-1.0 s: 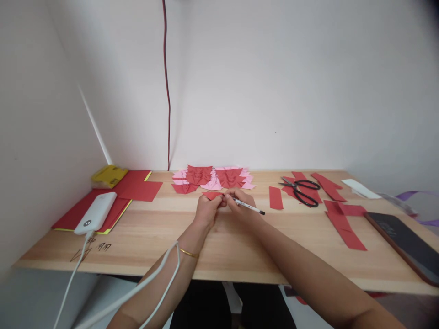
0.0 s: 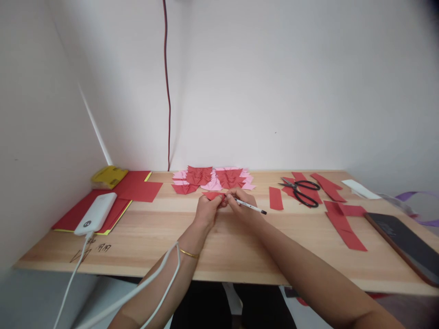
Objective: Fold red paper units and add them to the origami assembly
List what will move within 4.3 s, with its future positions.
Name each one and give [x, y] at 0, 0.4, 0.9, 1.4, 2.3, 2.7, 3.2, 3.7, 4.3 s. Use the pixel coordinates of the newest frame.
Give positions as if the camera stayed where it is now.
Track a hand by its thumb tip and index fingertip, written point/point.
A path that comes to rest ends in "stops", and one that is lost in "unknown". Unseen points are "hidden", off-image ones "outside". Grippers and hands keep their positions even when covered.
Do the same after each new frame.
white pen with black tip: [248, 206] [248, 206] [281, 191] [282, 194] [283, 200] stops
small folded red paper unit: [215, 196] [215, 195] [216, 193] [219, 192] [226, 194] stops
left hand: [224, 197]/[224, 200] [224, 196]/[223, 200] [221, 194]/[216, 200] [222, 194]/[214, 197] [219, 190]/[217, 194] [217, 191]/[213, 197] [212, 188]/[211, 195] [226, 198]/[221, 199] [227, 200]/[225, 200]
right hand: [228, 196]/[227, 198] [229, 196]/[226, 197] [281, 183]/[272, 179] [254, 180]/[253, 175] [235, 192]/[235, 195] [236, 193]/[238, 198] [240, 193]/[240, 197] [238, 192]/[237, 195] [236, 196]/[234, 197]

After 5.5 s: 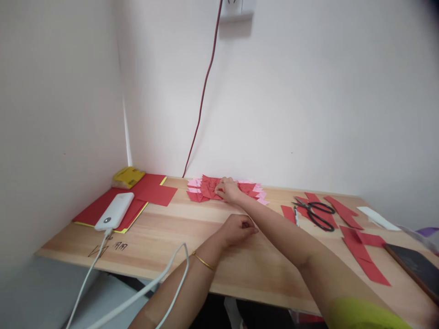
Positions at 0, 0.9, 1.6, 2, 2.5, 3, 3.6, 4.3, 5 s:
red rectangular paper sheet: [154, 194] [154, 194] [151, 195] [161, 209] [222, 247] [234, 263] [241, 248] [229, 190] [227, 194]
left hand: [257, 231]/[253, 234] [248, 220]/[245, 225] [191, 199]/[179, 190] [186, 234]/[172, 216] outside/[237, 268] [237, 316]/[232, 269] [209, 248]/[233, 257] [224, 192]/[231, 187] [238, 200]/[233, 195]
right hand: [216, 191]/[217, 194] [243, 201]/[239, 202] [278, 217]/[278, 217] [279, 218]/[278, 217] [259, 260]/[252, 236] [252, 306]/[248, 285] [265, 269]/[258, 269] [250, 203]/[250, 208] [247, 206]/[247, 211]

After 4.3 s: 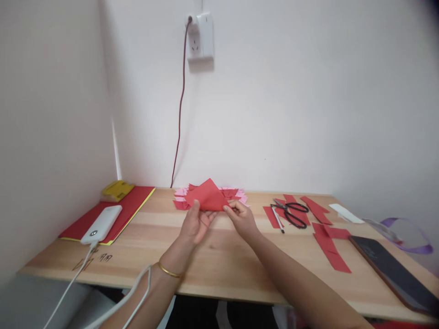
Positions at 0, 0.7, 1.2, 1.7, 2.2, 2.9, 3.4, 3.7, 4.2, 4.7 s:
red rectangular paper sheet: [207, 196] [209, 199] [207, 199] [205, 199] [205, 198] [215, 203] [218, 204] stops
left hand: [200, 198]/[208, 193] [217, 205]/[214, 201] [211, 203]/[208, 200] [209, 201]/[206, 198] [209, 201]/[206, 198] [219, 208]/[217, 203] [223, 210]/[220, 204] [221, 209]/[219, 208] [206, 201]/[211, 207] [230, 217]/[227, 217]
right hand: [226, 207]/[227, 211] [226, 211]/[227, 215] [223, 216]/[223, 216] [224, 215]/[223, 215] [224, 215]/[226, 219] [229, 209]/[228, 212] stops

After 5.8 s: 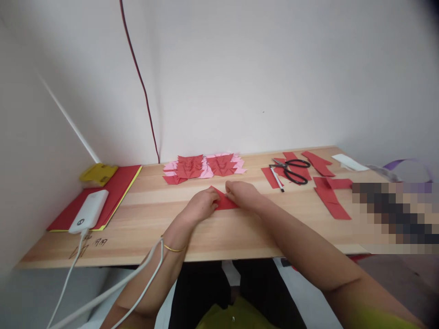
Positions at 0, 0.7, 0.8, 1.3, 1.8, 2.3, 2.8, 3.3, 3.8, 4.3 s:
red rectangular paper sheet: [222, 200] [221, 198] [222, 199] [220, 199] [215, 203] [212, 214] [213, 224] [217, 238] [198, 257] [200, 252]
left hand: [214, 205]/[221, 207] [218, 207]/[228, 205] [217, 208]/[228, 207] [216, 211]/[226, 207] [202, 220]/[210, 217] [200, 239]/[210, 229] [206, 255]/[206, 233] [204, 263]/[200, 240] [191, 264]/[197, 257] [191, 261]/[198, 252]
right hand: [229, 194]/[230, 193] [231, 205]/[236, 201] [236, 205]/[240, 203] [240, 212]/[231, 207] [240, 221]/[233, 216] [207, 261]/[209, 223] [231, 266]/[223, 238] [239, 263]/[227, 255] [214, 321]/[207, 300] [225, 263]/[220, 249]

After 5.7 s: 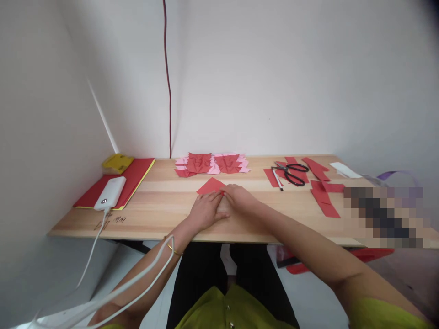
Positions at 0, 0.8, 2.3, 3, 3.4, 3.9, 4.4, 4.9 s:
red rectangular paper sheet: [212, 187] [223, 191] [224, 192] [225, 193] [226, 191] [223, 192] stops
left hand: [229, 217]/[225, 195] [223, 193]/[223, 191] [225, 197]/[220, 191] [225, 197]/[230, 190] [225, 198]/[229, 197] [218, 205]/[222, 206] [217, 208]/[217, 212] [222, 206]/[217, 210]
right hand: [226, 194]/[221, 191] [227, 193]/[230, 196] [240, 181]/[245, 179] [239, 182]/[241, 181] stops

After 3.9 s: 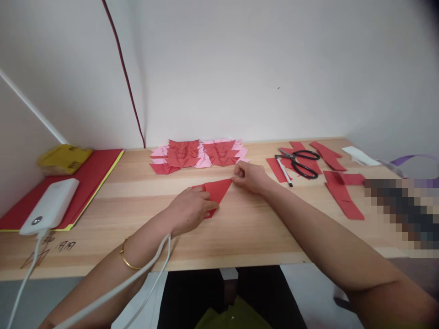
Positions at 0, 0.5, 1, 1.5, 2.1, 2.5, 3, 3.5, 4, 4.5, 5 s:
red rectangular paper sheet: [216, 192] [213, 193] [214, 189] [215, 191] [215, 188] [212, 184] [211, 185] [211, 188] [211, 175] [217, 179] [218, 185]
left hand: [210, 213]/[216, 213] [209, 220]/[209, 223] [216, 218]/[209, 222] [221, 229]/[225, 195] [211, 209]/[208, 199] [205, 198]/[201, 173] [205, 199]/[202, 183] [201, 198]/[201, 186] [207, 187]/[203, 166] [210, 183]/[211, 175] [204, 191]/[207, 192]
right hand: [235, 178]/[239, 176] [235, 178]/[239, 176] [236, 177]/[239, 177] [232, 178]/[235, 177] [237, 186]/[239, 184] [239, 187]/[240, 186] [229, 185]/[231, 182] [225, 195]/[226, 186] [224, 184]/[221, 183] [226, 177]/[224, 179] [234, 186]/[230, 188]

